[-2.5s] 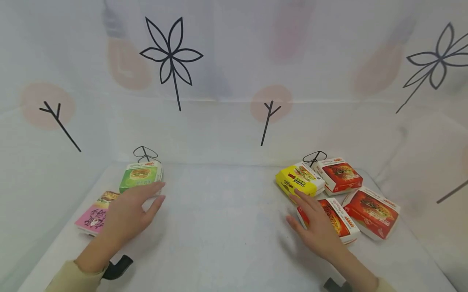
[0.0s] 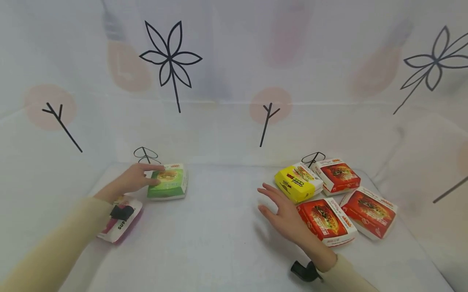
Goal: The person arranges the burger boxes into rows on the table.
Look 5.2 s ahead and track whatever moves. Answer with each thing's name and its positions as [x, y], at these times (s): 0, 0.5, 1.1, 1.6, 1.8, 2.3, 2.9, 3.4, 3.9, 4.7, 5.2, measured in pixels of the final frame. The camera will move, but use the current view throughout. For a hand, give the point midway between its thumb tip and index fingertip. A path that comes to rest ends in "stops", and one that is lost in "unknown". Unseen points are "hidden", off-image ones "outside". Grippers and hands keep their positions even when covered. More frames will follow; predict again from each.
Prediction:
green burger box: [167, 182] [183, 184] [198, 184] [205, 185] [205, 185] [205, 186] [207, 185] [208, 185] stops
left hand: [168, 177] [183, 179] [200, 179] [207, 180] [208, 184] [208, 185] [200, 182] [202, 182] [211, 186] [207, 186] [205, 187]
right hand: [263, 199] [250, 192] [234, 182] [223, 179] [224, 179] [223, 177] [227, 180] [228, 183] [228, 183] [234, 183] [234, 184]

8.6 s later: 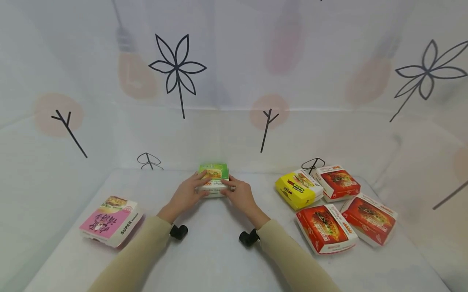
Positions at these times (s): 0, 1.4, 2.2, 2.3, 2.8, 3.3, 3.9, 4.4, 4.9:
pink burger box: [111, 221] [111, 221] [111, 221] [113, 220] [120, 221] [147, 222] [187, 225] [203, 228] [203, 229]
left hand: [216, 186] [194, 184] [124, 199] [118, 204] [122, 210] [150, 210] [193, 212] [210, 214] [202, 221]
right hand: [227, 186] [232, 184] [229, 192] [227, 194] [219, 205] [216, 211] [214, 212] [214, 216] [216, 217]

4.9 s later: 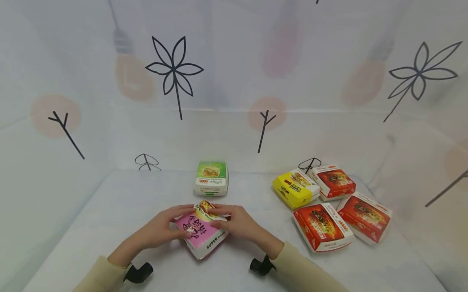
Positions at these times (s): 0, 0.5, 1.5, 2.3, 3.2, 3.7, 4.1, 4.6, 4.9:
pink burger box: [202, 230] [202, 228] [205, 223] [206, 221] [205, 222] [204, 221] stops
left hand: [201, 222] [200, 225] [194, 220] [200, 223] [196, 222] [192, 215] [194, 216] [199, 222] [202, 221]
right hand: [214, 218] [215, 216] [225, 215] [223, 215] [225, 222] [224, 222] [222, 224] stops

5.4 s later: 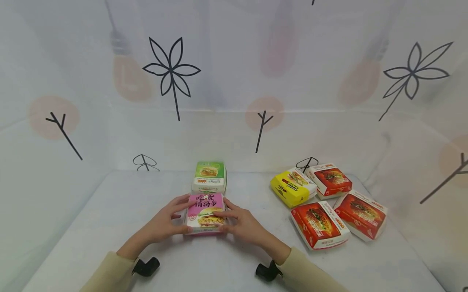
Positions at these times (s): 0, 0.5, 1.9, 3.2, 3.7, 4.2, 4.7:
yellow burger box: [293, 187] [293, 187] [293, 187] [293, 187] [292, 188] [286, 188] [275, 187]
left hand: [201, 215] [203, 211] [203, 212] [204, 214] [203, 214] [199, 206] [206, 192]
right hand: [221, 221] [221, 218] [237, 199] [308, 177] [308, 183] [303, 184] [292, 183]

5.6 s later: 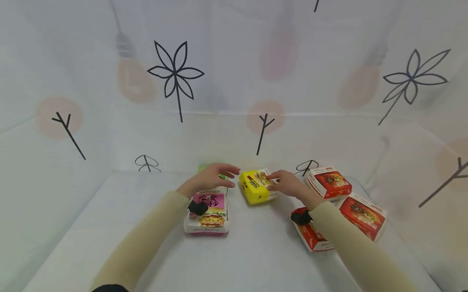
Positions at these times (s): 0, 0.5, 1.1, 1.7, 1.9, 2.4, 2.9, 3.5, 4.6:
left hand: [244, 179] [255, 187] [255, 186] [256, 192] [255, 192] [256, 191] stops
right hand: [273, 183] [270, 182] [269, 181] [271, 181] [273, 183] [273, 185] [269, 188] [268, 188] [288, 186]

